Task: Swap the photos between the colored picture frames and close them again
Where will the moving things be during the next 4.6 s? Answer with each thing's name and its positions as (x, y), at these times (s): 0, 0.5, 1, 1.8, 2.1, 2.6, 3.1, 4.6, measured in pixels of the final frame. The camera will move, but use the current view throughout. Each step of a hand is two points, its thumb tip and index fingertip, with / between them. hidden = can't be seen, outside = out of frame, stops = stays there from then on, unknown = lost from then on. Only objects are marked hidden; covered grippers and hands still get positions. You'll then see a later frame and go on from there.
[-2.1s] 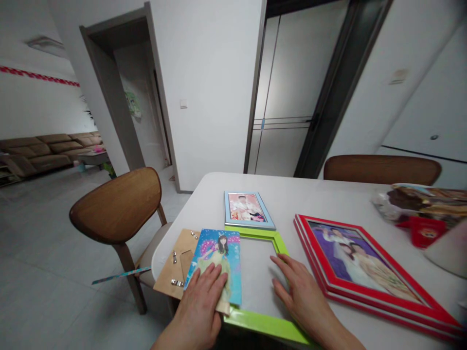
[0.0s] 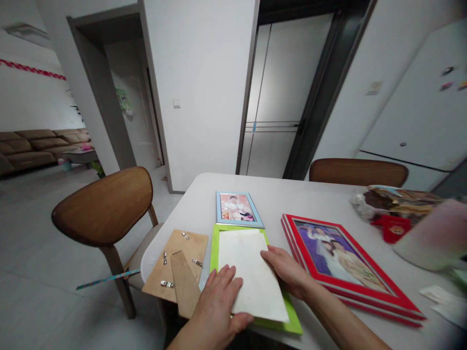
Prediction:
brown backing board with stand (green frame's): (179, 266) (179, 266) (183, 266) (249, 269) stops
left hand: (250, 320)/(244, 282) (250, 293)/(247, 268) (166, 305)/(170, 267) (238, 307)/(237, 280) (237, 295)/(238, 285) (244, 328)/(238, 299) (245, 327)/(237, 297) (245, 327)/(237, 303)
right hand: (261, 254)/(250, 251) (257, 263)/(252, 253) (213, 291)/(210, 272) (275, 307)/(259, 282) (272, 308)/(258, 283) (270, 261)/(264, 261) (268, 261)/(265, 265) (236, 267)/(222, 264)

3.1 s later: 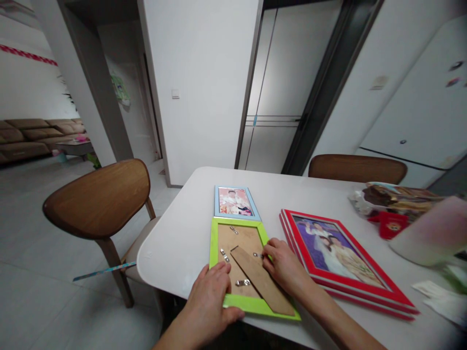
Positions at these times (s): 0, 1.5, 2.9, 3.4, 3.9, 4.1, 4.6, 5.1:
green picture frame: (245, 264) (242, 263) (247, 270) (244, 269) (253, 258) (278, 254) (343, 236) (335, 247)
brown backing board with stand (green frame's): (244, 262) (244, 262) (244, 262) (244, 262) (252, 256) (274, 249) hidden hidden
photo of girl in yellow dress with backing paper: hidden hidden hidden hidden hidden hidden (340, 232) (333, 244)
left hand: (241, 319)/(233, 290) (240, 320)/(234, 296) (237, 325)/(234, 290) (238, 331)/(236, 289) (243, 307)/(231, 296) (270, 303)/(258, 292) (338, 268)/(330, 238) (278, 239)/(274, 220)
right hand: (265, 255)/(262, 259) (233, 261)/(219, 258) (242, 225)/(242, 230) (235, 227)/(238, 228) (280, 235)/(272, 232) (271, 255)/(256, 253) (365, 234)/(363, 223) (370, 240)/(361, 227)

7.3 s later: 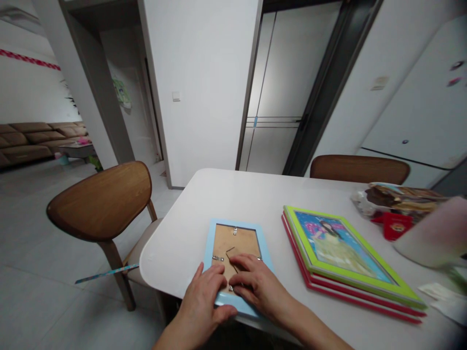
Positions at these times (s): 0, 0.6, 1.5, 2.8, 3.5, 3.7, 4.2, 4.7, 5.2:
light blue picture frame: (239, 264) (243, 267) (243, 269) (242, 262) (245, 261) (246, 262) (251, 262) (247, 268) (247, 268)
brown backing board with stand (blue frame's): (238, 258) (238, 258) (238, 258) (239, 261) (179, 253) (182, 252) (171, 258) stops
pink portrait photo with cream backing paper: (236, 203) (236, 203) (236, 203) (236, 203) (236, 203) (236, 203) (237, 244) (205, 253) (206, 254)
left hand: (235, 312)/(231, 287) (230, 315)/(226, 296) (233, 315)/(230, 298) (232, 301)/(229, 277) (168, 249)/(167, 244) (166, 249)/(161, 235) (245, 274)/(248, 246) (183, 272)/(181, 258) (205, 291)/(207, 261)
right hand: (235, 288)/(228, 287) (259, 254)/(252, 254) (236, 233)/(236, 236) (248, 265)/(241, 251) (268, 260)/(268, 242) (270, 258)/(270, 239) (267, 251)/(273, 228) (272, 264)/(270, 248) (230, 258)/(231, 237)

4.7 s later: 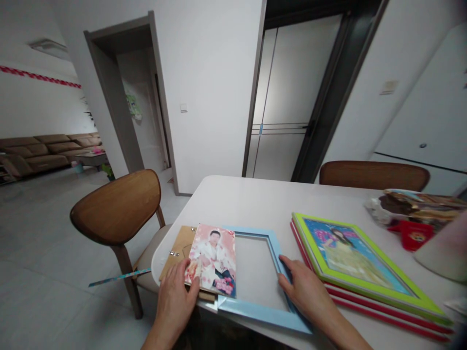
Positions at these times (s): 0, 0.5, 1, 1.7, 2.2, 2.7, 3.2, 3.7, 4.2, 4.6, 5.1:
light blue picture frame: (255, 274) (255, 274) (255, 274) (255, 274) (255, 274) (255, 274) (255, 274) (255, 274) (255, 274) (255, 274) (255, 263)
brown backing board with stand (blue frame's): (182, 258) (182, 258) (182, 258) (182, 258) (182, 258) (182, 258) (192, 259) (221, 258) (253, 263) stops
pink portrait photo with cream backing paper: (214, 260) (215, 260) (225, 247) (256, 268) (259, 268) (254, 266) (256, 267) (256, 267) hidden hidden hidden
left hand: (194, 276)/(192, 262) (215, 295)/(217, 266) (217, 254)/(215, 235) (245, 301)/(248, 278) (244, 299)/(251, 284) (242, 296)/(254, 293) (177, 292)/(179, 264) (214, 293)/(213, 264) (249, 299)/(249, 283) (251, 300)/(250, 285) (254, 319)/(251, 298)
right hand: (282, 272)/(279, 256) (239, 264)/(239, 243) (242, 250)/(246, 237) (274, 255)/(270, 240) (276, 254)/(271, 241) (265, 261)/(260, 255) (209, 282)/(208, 262) (244, 285)/(232, 263) (279, 294)/(268, 273) (276, 291)/(266, 274) (274, 260)/(268, 262)

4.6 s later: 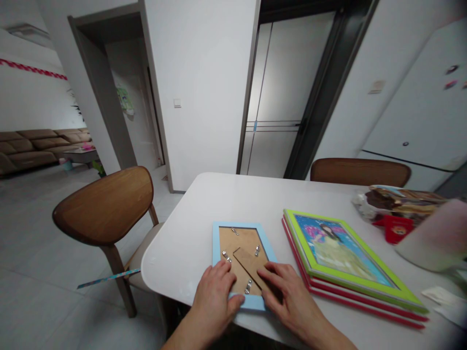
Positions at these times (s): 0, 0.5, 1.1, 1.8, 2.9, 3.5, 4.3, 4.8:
green picture frame: (338, 253) (338, 253) (338, 253) (338, 253) (338, 253) (338, 253) (338, 253) (266, 234)
light blue picture frame: (243, 264) (243, 262) (243, 265) (242, 266) (243, 273) (338, 257) (366, 248) (273, 211)
pink portrait photo with cream backing paper: hidden hidden hidden hidden hidden hidden (360, 244) (272, 209)
stack of red picture frames: (344, 291) (344, 291) (344, 291) (344, 291) (344, 291) (344, 291) (344, 291) (268, 244)
left hand: (241, 298)/(240, 283) (244, 317)/(241, 296) (240, 315)/(237, 296) (239, 318)/(237, 298) (241, 322)/(238, 285) (316, 307)/(286, 277) (322, 278)/(309, 247) (243, 238)/(243, 216)
right hand: (266, 288)/(256, 272) (265, 257)/(259, 259) (254, 296)/(240, 288) (231, 265)/(225, 264) (238, 228)/(238, 232) (299, 259)/(276, 248) (394, 257)/(376, 252) (288, 221)/(278, 227)

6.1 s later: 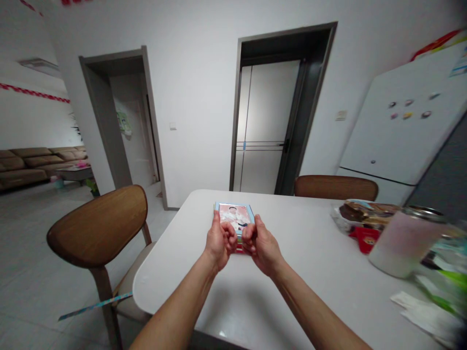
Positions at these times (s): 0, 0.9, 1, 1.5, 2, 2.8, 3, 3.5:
light blue picture frame: (234, 219) (241, 245) (251, 262) (244, 302) (246, 303) (242, 298) stops
pink portrait photo with cream backing paper: (234, 218) (243, 244) (255, 263) hidden hidden hidden hidden hidden
left hand: (219, 210)/(233, 232) (235, 255)/(232, 244) (247, 275)/(246, 258) outside/(278, 335) outside/(271, 320) (217, 297)/(218, 272) stops
right hand: (254, 216)/(249, 237) (242, 269)/(241, 248) (264, 260)/(263, 239) (269, 293)/(265, 270) (270, 287)/(262, 274) (236, 260)/(232, 257) (233, 270)/(229, 261) (235, 296)/(226, 291)

